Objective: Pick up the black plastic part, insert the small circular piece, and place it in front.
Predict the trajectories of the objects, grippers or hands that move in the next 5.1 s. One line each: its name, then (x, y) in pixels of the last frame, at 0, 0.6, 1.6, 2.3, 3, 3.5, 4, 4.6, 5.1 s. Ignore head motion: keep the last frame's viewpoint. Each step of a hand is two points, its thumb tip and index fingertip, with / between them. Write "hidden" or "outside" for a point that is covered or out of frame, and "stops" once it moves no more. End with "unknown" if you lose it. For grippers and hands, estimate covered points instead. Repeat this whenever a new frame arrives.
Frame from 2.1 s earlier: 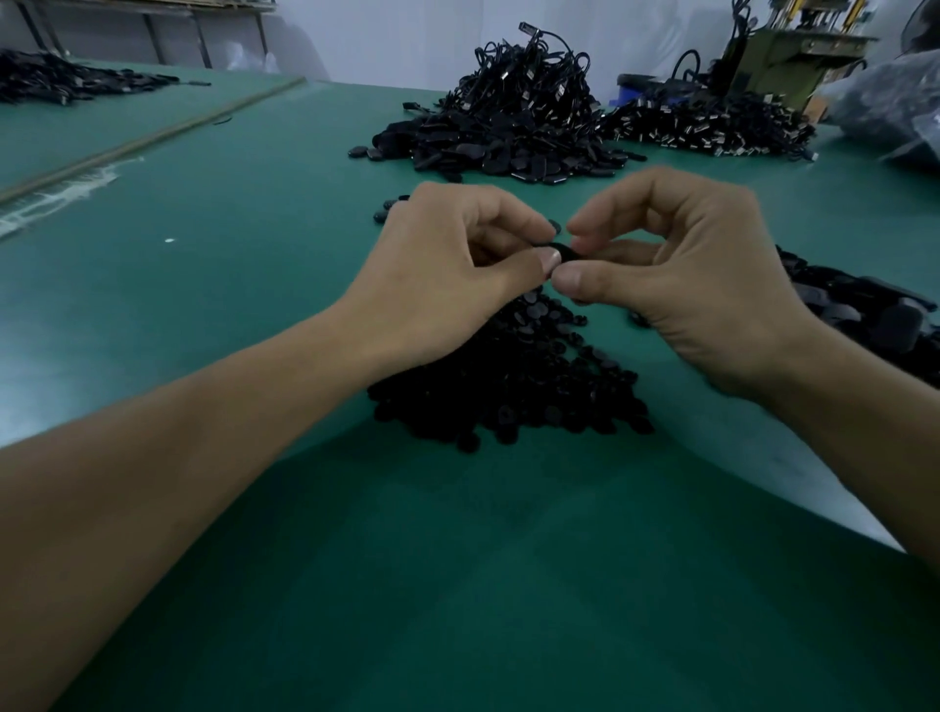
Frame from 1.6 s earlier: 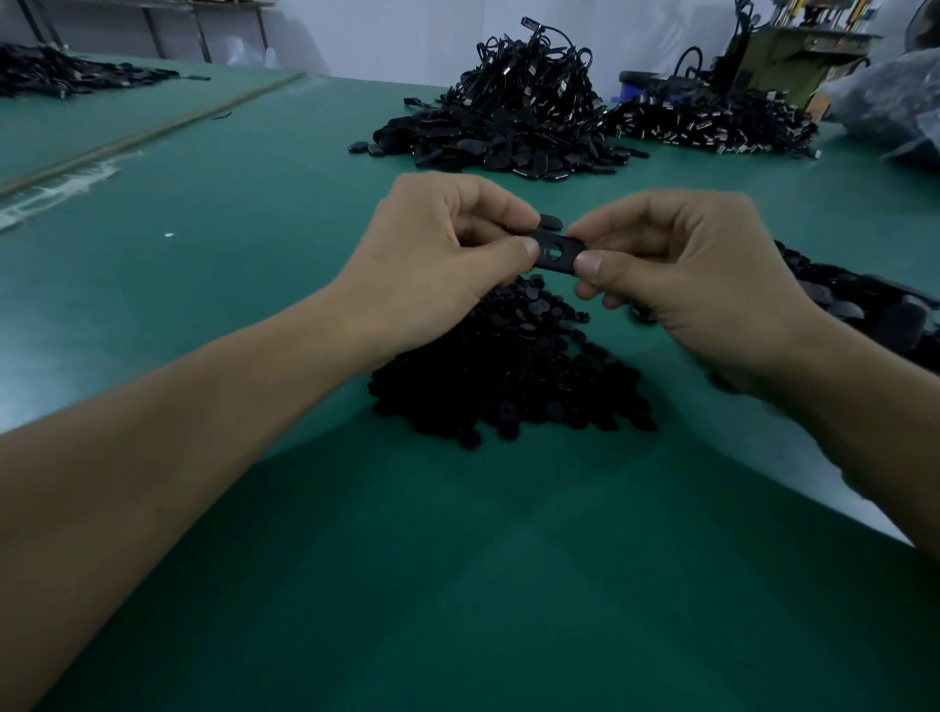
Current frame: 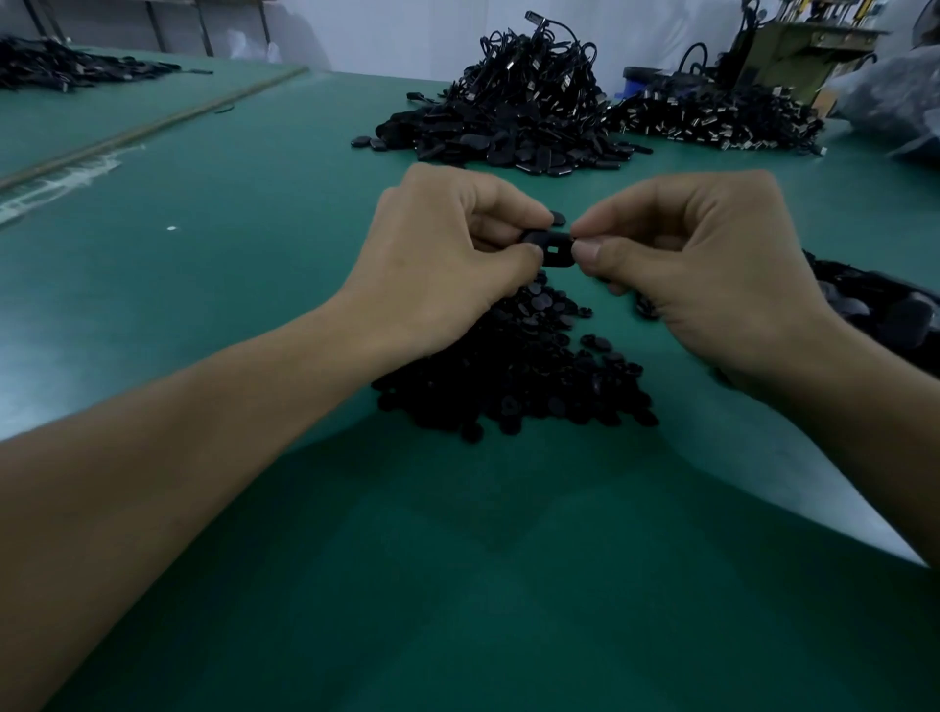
left hand: (537, 257)/(558, 223) (534, 253)/(554, 219) (551, 259)/(560, 227) (547, 255)/(560, 221) (553, 262)/(570, 227) (548, 267)/(575, 236) (548, 253)/(562, 224) (553, 266)/(553, 232) (554, 259)/(556, 231)
right hand: (568, 246)/(572, 232) (583, 241)/(575, 230) (571, 238)/(577, 226) (586, 236)/(616, 218) (574, 257)/(609, 243) (562, 260)/(610, 242) (561, 248)/(568, 219) (566, 252)/(575, 250) (576, 247)/(584, 249)

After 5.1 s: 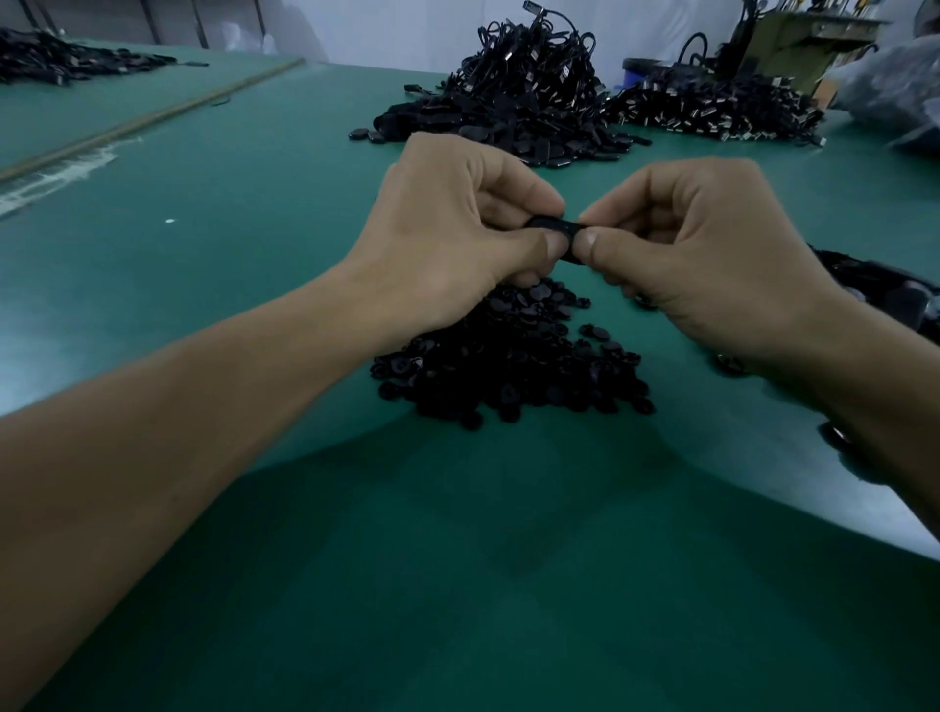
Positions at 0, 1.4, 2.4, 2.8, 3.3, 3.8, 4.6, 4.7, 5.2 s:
black oval plastic shell: hidden (606, 232) (417, 193) hidden hidden hidden hidden hidden hidden
black oval plastic shell: hidden (619, 270) (615, 272) (618, 244) (498, 186) (430, 203) hidden hidden hidden
black oval plastic shell: hidden hidden hidden (666, 295) (666, 295) (657, 291) (586, 231) (577, 220) (519, 203)
left hand: (553, 248)/(554, 220) (511, 209)/(518, 194) (415, 206)/(418, 165) (462, 189)/(487, 175) (504, 183)/(513, 167) (403, 205)/(436, 191) (566, 231)/(562, 209) (567, 236)/(572, 218) (508, 200)/(513, 169)
right hand: (574, 236)/(582, 238) (628, 224)/(592, 214) (619, 264)/(605, 266) (643, 224)/(612, 227) (635, 228)/(607, 207) (640, 286)/(647, 287) (599, 228)/(594, 225) (591, 222)/(591, 217) (576, 300)/(581, 306)

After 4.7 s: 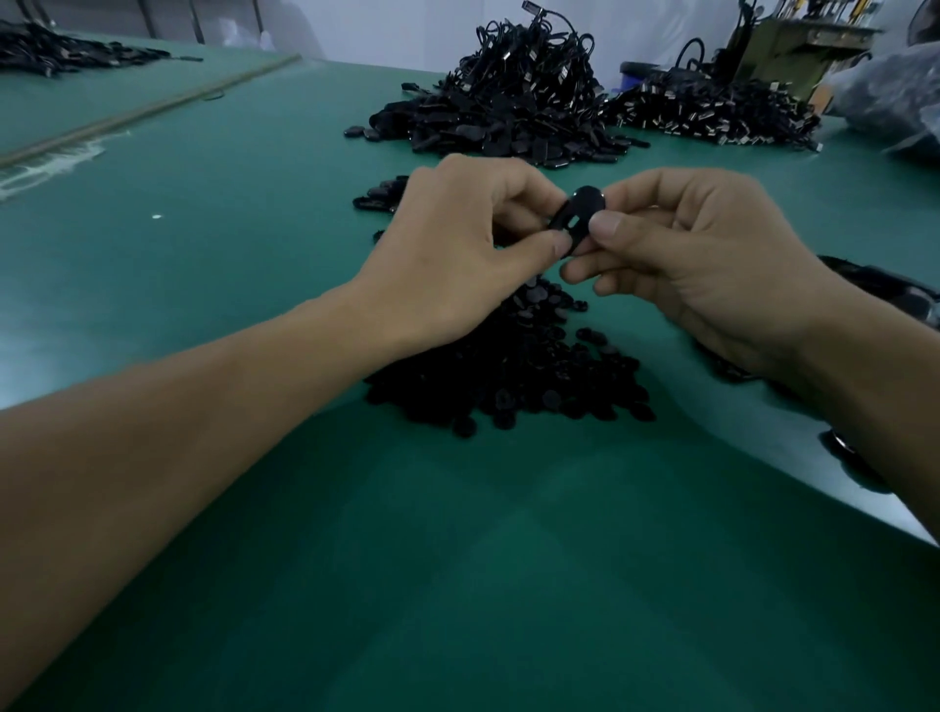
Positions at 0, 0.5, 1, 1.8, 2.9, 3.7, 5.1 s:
black oval plastic shell: (576, 220) (515, 203) (518, 223) (530, 236) (559, 233) (562, 230) (549, 233)
small black round button: (579, 305) (578, 302) (604, 259) (570, 250) hidden hidden hidden
left hand: (564, 237)/(570, 219) (505, 199)/(510, 168) (497, 213)/(510, 192) (508, 236)/(519, 217) (545, 251)/(547, 228) (548, 243)/(552, 218) (546, 247)/(547, 218)
right hand: (590, 223)/(590, 218) (573, 303)/(578, 309) (602, 252)/(592, 250) (573, 252)/(561, 249) (569, 221)/(569, 214) (572, 222)/(591, 211) (563, 243)/(571, 240)

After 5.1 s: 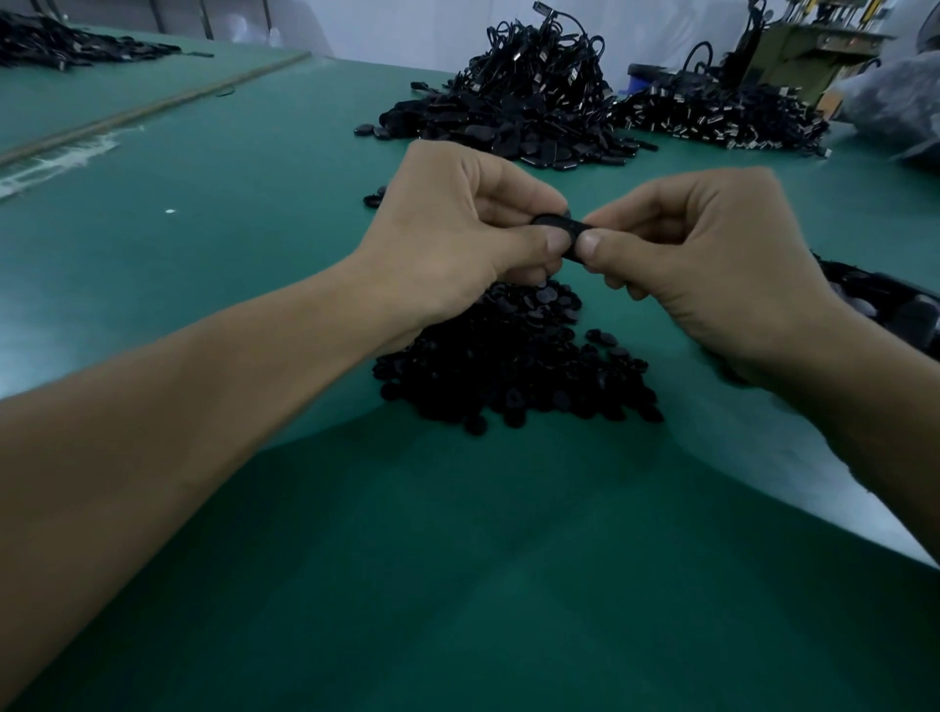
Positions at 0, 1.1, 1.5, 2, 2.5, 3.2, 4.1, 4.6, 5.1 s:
black oval plastic shell: (561, 235) (422, 192) (432, 190) hidden hidden hidden hidden hidden hidden
black oval plastic shell: hidden hidden hidden (595, 221) (561, 217) (523, 234) (560, 224) (572, 227) (578, 239)
small black round button: hidden hidden hidden hidden (606, 340) (598, 330) (595, 218) hidden hidden
left hand: (558, 249)/(559, 219) (425, 221)/(403, 173) (440, 212)/(461, 164) (558, 231)/(563, 211) (545, 214)/(544, 226) (535, 209)/(525, 204) (541, 235)/(543, 217) (566, 245)/(569, 222) (563, 257)/(581, 226)
right hand: (575, 245)/(583, 242) (676, 269)/(669, 286) (678, 254)/(668, 265) (624, 210)/(615, 210) (586, 239)/(582, 232) (580, 336)/(605, 336) (588, 225)/(593, 210) (582, 225)/(590, 210) (580, 252)/(615, 217)

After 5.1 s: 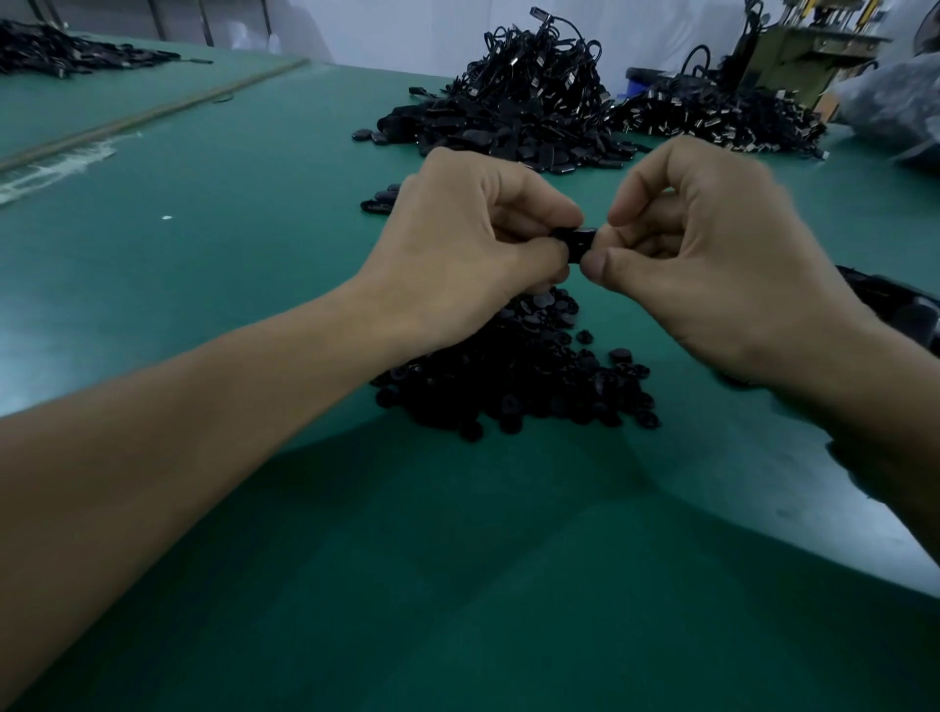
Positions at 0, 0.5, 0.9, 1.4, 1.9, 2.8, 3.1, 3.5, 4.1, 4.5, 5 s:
black oval plastic shell: (574, 244) (567, 241) (569, 241) (570, 248) (561, 235) (555, 235) (554, 237) (560, 235) (448, 198) (427, 207) hidden
left hand: (559, 262)/(576, 231) (547, 250)/(573, 225) (545, 248)/(565, 225) (559, 260)/(581, 234) (570, 248)/(581, 219) (548, 245)/(554, 219) (548, 252)/(550, 229) (556, 247)/(558, 229) (438, 204)/(442, 181) (421, 218)/(416, 182) (508, 204)/(525, 179)
right hand: (576, 257)/(610, 222) (571, 249)/(613, 215) (581, 243)/(616, 209) (579, 249)/(622, 213) (580, 249)/(623, 226) (561, 246)/(559, 226) (563, 247)/(566, 242) (574, 241)/(581, 243) (700, 267)/(685, 264) (745, 290)/(708, 271) (663, 222)/(656, 194)

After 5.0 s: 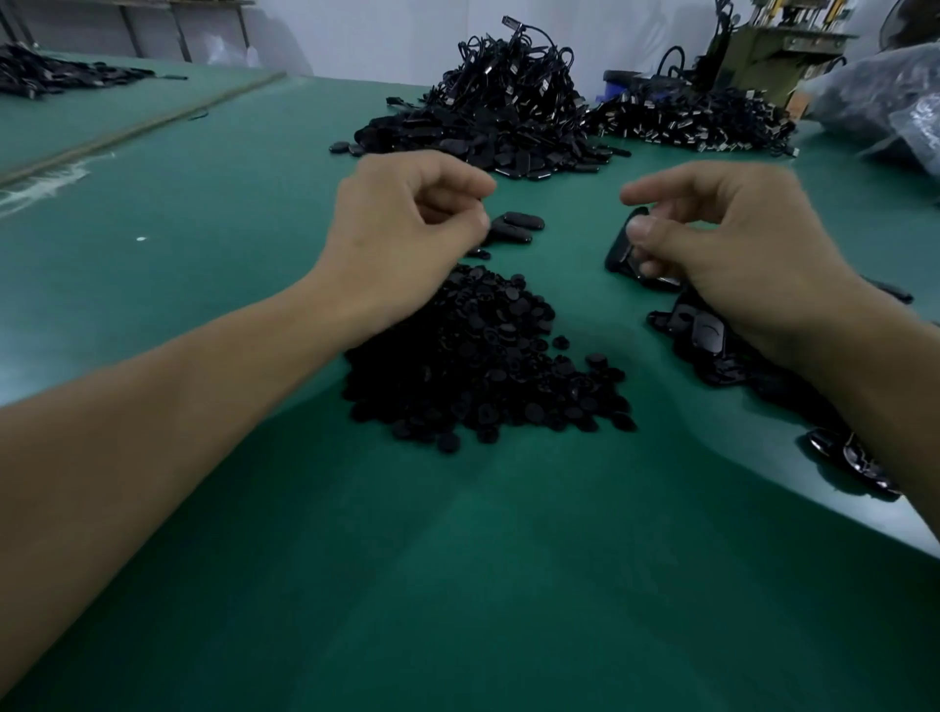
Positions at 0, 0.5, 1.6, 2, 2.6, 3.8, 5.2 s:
black oval plastic shell: (626, 241) (546, 216) hidden hidden hidden hidden hidden
black oval plastic shell: hidden hidden (648, 253) (534, 229) (557, 255) (513, 221) hidden
black oval plastic shell: hidden hidden hidden hidden hidden (603, 178) (526, 246)
left hand: (480, 215)/(495, 191) (532, 227)/(532, 208) (500, 203)/(496, 197) (518, 217)/(520, 224) (545, 267)/(559, 246) (492, 208)/(497, 244) (425, 232)/(445, 253)
right hand: (631, 227)/(623, 200) (590, 242)/(591, 208) (639, 224)/(645, 227) (603, 236)/(602, 230) (559, 264)/(566, 253) (607, 184)/(601, 207) (637, 315)/(646, 288)

